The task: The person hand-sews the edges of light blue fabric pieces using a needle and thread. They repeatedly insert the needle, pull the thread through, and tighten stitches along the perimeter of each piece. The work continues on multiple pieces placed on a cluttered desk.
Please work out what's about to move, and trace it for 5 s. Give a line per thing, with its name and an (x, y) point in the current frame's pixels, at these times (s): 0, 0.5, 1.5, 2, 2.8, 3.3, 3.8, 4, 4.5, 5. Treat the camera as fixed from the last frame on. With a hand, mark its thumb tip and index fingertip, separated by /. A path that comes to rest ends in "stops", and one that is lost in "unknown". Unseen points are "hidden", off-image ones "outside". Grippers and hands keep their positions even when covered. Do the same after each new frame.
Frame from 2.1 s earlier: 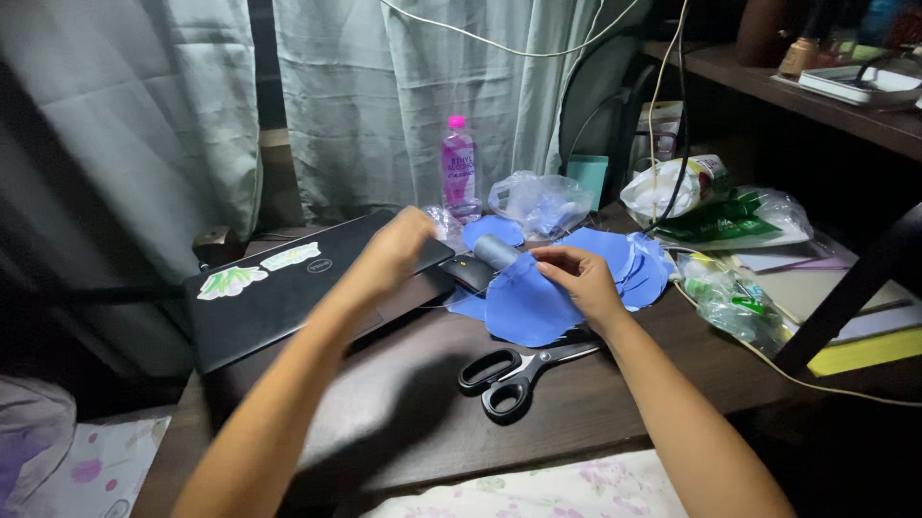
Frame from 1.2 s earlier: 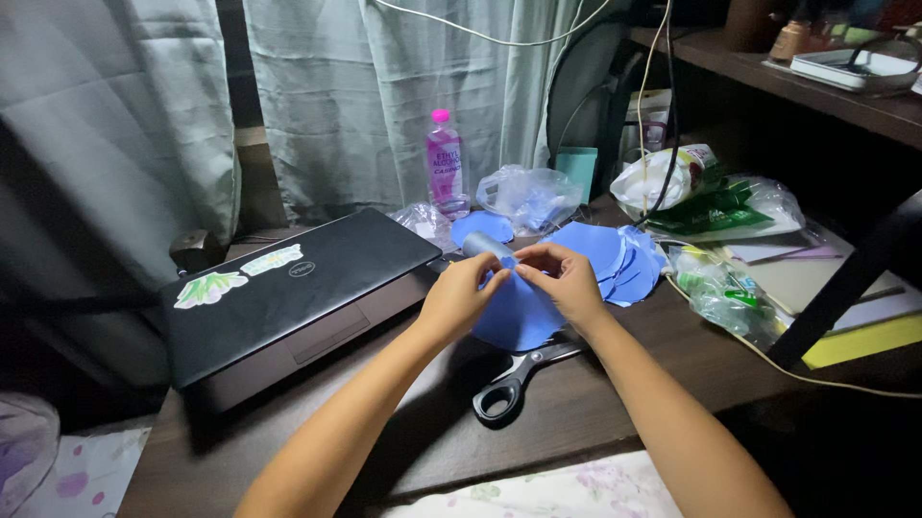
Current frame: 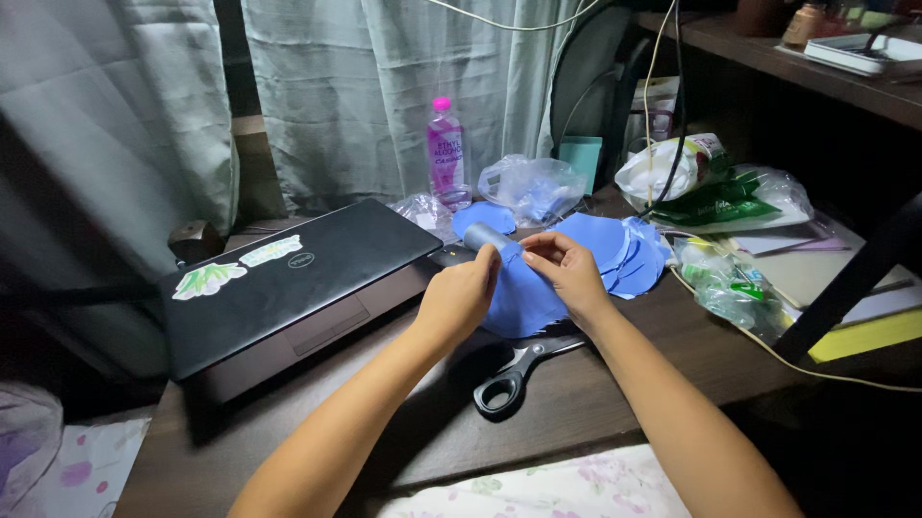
sewing needle with thread: (498, 253) (499, 253) (507, 261) (544, 234) (513, 264) (433, 197) (121, 175) (27, 212) (509, 234) (540, 245)
left hand: (498, 265)/(490, 261) (499, 266)/(494, 260) (500, 267)/(495, 258) (497, 281)/(493, 287) (506, 267)/(507, 255) (440, 198)/(445, 198) (131, 170)/(141, 155) (28, 201)/(64, 178) (502, 235)/(503, 237) (544, 249)/(533, 256)
right hand: (527, 257)/(524, 244) (527, 256)/(524, 243) (519, 267)/(516, 258) (559, 230)/(556, 229) (515, 259)/(532, 200) (520, 253)/(507, 238) (558, 244)/(551, 241) (565, 241)/(562, 239) (541, 247)/(541, 245) (548, 244)/(545, 244)

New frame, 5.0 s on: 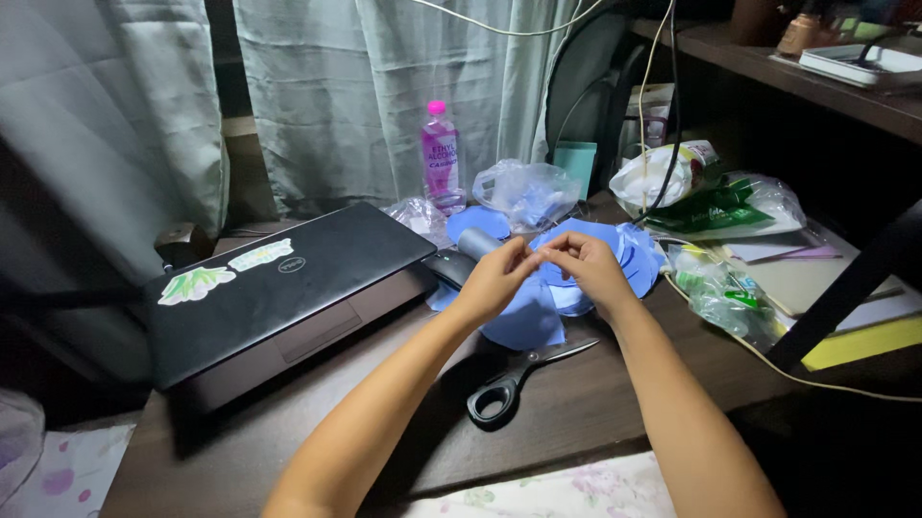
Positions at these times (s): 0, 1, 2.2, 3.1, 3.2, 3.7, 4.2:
light blue fabric piece: (524, 317) (524, 317) (524, 317) (521, 305) (532, 313) (547, 305) (554, 303)
sewing needle with thread: (537, 253) (517, 240) (484, 208) (376, 98) (368, 96) (320, 91) (383, 253)
left hand: (541, 258)/(530, 265) (512, 241)/(508, 251) (482, 212)/(496, 229) (375, 100)/(414, 125) (365, 97)/(405, 122) (317, 91)/(363, 107) (393, 277)/(375, 290)
right hand: (546, 252)/(543, 253) (537, 258)/(537, 261) (531, 267)/(532, 266) (540, 281)/(546, 269) (548, 283)/(547, 263) (547, 274)/(546, 268) (560, 266)/(557, 256)

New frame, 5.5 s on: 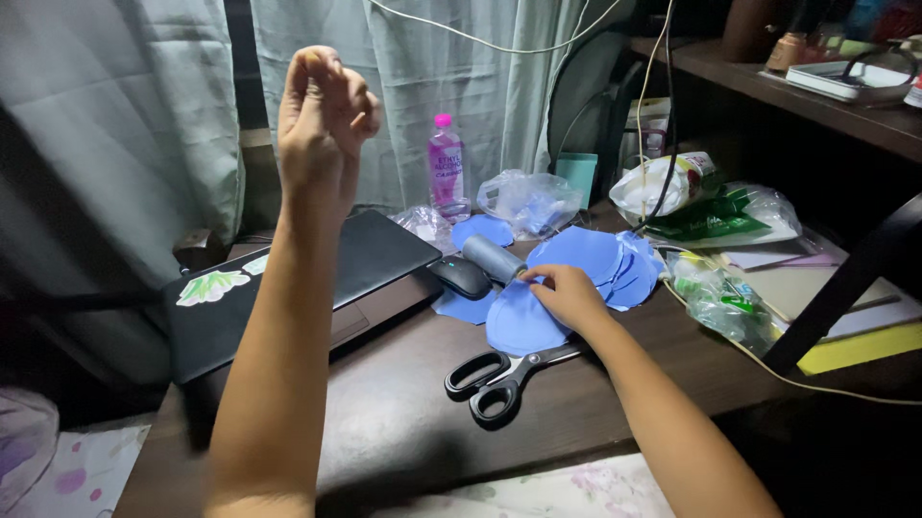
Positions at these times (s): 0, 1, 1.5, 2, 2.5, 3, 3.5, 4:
sewing needle with thread: (314, 58) (328, 68) (289, 110) (283, 113) (284, 141) (376, 171) hidden hidden
left hand: (316, 66)/(338, 70) (324, 79)/(344, 82) (291, 115)/(305, 116) (283, 119)/(293, 123) (283, 143)/(294, 148) (374, 173)/(398, 196) (486, 278)/(474, 250) (491, 295)/(474, 234)
right hand: (531, 290)/(524, 279) (497, 264)/(486, 260) (503, 265)/(494, 266) (500, 276)/(499, 279) (505, 279)/(505, 280) (507, 277)/(508, 274) (508, 302)/(504, 290) (504, 305)/(493, 271)

